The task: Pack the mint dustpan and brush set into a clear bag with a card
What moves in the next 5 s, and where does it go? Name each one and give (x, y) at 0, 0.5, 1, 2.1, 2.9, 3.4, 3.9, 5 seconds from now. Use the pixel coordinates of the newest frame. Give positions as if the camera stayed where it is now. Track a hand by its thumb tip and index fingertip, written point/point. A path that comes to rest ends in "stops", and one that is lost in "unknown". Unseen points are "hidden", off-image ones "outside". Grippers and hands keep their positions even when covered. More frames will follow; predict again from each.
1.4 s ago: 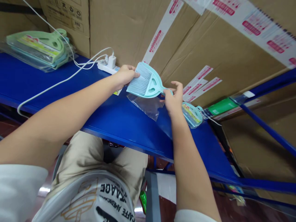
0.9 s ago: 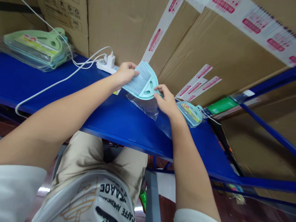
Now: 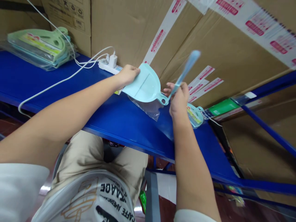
mint hand brush: (184, 74) (208, 83) (183, 83) (157, 87) (155, 86) (156, 83) (153, 80) (161, 84)
mint dustpan: (145, 85) (147, 89) (147, 101) stops
left hand: (139, 72)/(141, 75) (138, 80)/(140, 81) unknown
right hand: (171, 84)/(172, 87) (189, 84)/(184, 92) (175, 89)/(176, 94) (159, 96)/(158, 94) (164, 93)/(167, 90) unknown

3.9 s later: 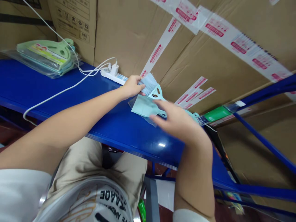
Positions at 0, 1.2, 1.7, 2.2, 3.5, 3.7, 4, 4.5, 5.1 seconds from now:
mint hand brush: (153, 88) (160, 91) (160, 91) (158, 92) (150, 104) (149, 105) stops
right hand: (149, 119)/(145, 106) (164, 100)/(166, 100) (164, 101)/(166, 99) (162, 102)/(164, 100) (160, 110)/(158, 109) (160, 111)/(157, 110) (162, 112)/(160, 111) (167, 116)/(164, 113) (158, 111)/(160, 113)

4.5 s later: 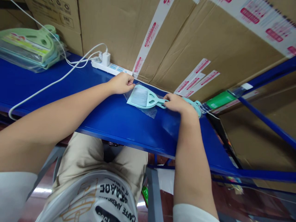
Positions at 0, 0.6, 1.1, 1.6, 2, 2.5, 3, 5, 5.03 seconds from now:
mint hand brush: (147, 98) (146, 98) (146, 97) (146, 99) (147, 99) (148, 99) (148, 98) (124, 75) (125, 75)
mint dustpan: (143, 100) (143, 100) (143, 100) (145, 99) (144, 99) (146, 99) (146, 99) (122, 73) (123, 74)
left hand: (132, 87)/(127, 86) (132, 87)/(127, 87) (132, 88)/(127, 87) (132, 89)/(127, 89) (132, 89)/(127, 90) (132, 89)/(127, 89) (131, 89)/(127, 89) (123, 71)/(117, 69) (124, 71)/(117, 69)
right hand: (166, 106)/(162, 103) (155, 102)/(157, 103) (158, 104)/(157, 103) (159, 104)/(158, 103) (154, 101)/(157, 104) (157, 101)/(158, 101) (157, 102)/(158, 99) (163, 105)/(160, 102) (163, 105)/(160, 102)

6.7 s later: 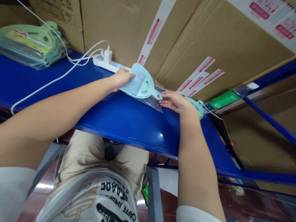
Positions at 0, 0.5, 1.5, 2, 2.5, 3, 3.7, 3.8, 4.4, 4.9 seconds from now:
mint hand brush: (141, 84) (145, 82) (141, 81) (140, 82) (144, 80) (151, 78) (153, 77) (153, 77) (149, 80) (147, 85)
mint dustpan: (140, 83) (144, 81) (140, 80) (139, 80) (142, 78) (149, 77) (152, 76) (151, 76) (148, 78) (145, 84)
clear plastic bag: (150, 97) (151, 92) (150, 92) (149, 92) (148, 87) (151, 83) (153, 82) (152, 81) (145, 83) (141, 84)
left hand: (135, 79)/(136, 77) (132, 73)/(133, 72) (130, 75)/(130, 75) (131, 76)/(133, 73) (131, 73)/(132, 71) (135, 70)/(137, 74) (132, 70)/(131, 73) (133, 68)/(131, 72) (131, 70)/(131, 71) (128, 71)/(128, 72)
right hand: (159, 97)/(162, 94) (161, 93)/(165, 88) (161, 90)/(162, 90) (158, 91)/(160, 91) (161, 91)/(162, 89) (166, 90)/(168, 88) (170, 89)/(171, 86) (170, 89)/(170, 86) (166, 87)/(167, 86) (165, 89)/(166, 87)

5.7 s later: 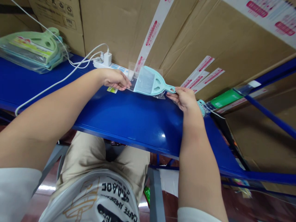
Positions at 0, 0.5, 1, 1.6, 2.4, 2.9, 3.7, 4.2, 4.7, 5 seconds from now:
mint hand brush: (153, 83) (153, 84) (152, 85) (149, 95) stops
mint dustpan: (151, 83) (151, 84) (150, 85) (148, 95) stops
clear plastic bag: (146, 83) (147, 86) (146, 86) (143, 96) stops
left hand: (128, 88)/(133, 84) (130, 93)/(134, 88) (133, 86)/(133, 85) (131, 95)/(130, 92) (138, 69)/(132, 70) (133, 76)/(129, 80) (132, 81)/(132, 84) (128, 74)/(128, 74) (122, 72)/(122, 72) (123, 75)/(124, 74)
right hand: (170, 92)/(171, 88) (171, 91)/(170, 88) (171, 91)/(170, 88) (165, 97)/(167, 93) (179, 90)/(184, 90) (174, 92)/(181, 91) (167, 89)/(173, 91) (170, 93)/(170, 89) stops

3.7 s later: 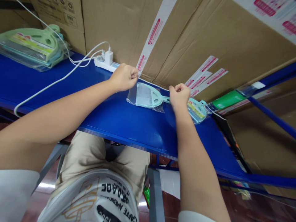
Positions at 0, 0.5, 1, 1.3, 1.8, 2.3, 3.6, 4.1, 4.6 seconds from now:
mint hand brush: (151, 97) (151, 97) (151, 97) (151, 97) (151, 97) (151, 97) (152, 97) (142, 97) (142, 97)
mint dustpan: (149, 96) (149, 96) (149, 96) (149, 96) (149, 96) (149, 96) (150, 97) (142, 100) (142, 100)
clear plastic bag: (145, 97) (145, 97) (145, 97) (145, 97) (145, 97) (145, 97) (145, 98) (145, 97) (135, 94)
left hand: (133, 81)/(133, 83) (130, 73)/(129, 73) (123, 71)/(123, 71) (125, 74)/(125, 73) (123, 76)/(126, 75) (127, 72)/(129, 66) (132, 93)/(135, 92) (132, 89)/(136, 88) (125, 84)/(121, 77)
right hand: (169, 89)/(175, 91) (171, 93)/(171, 89) (172, 95)/(172, 90) (172, 94)/(172, 90) (177, 93)/(180, 88) (175, 93)/(179, 89) (165, 105)/(167, 102) (171, 96)/(172, 96) (141, 88)/(145, 93)

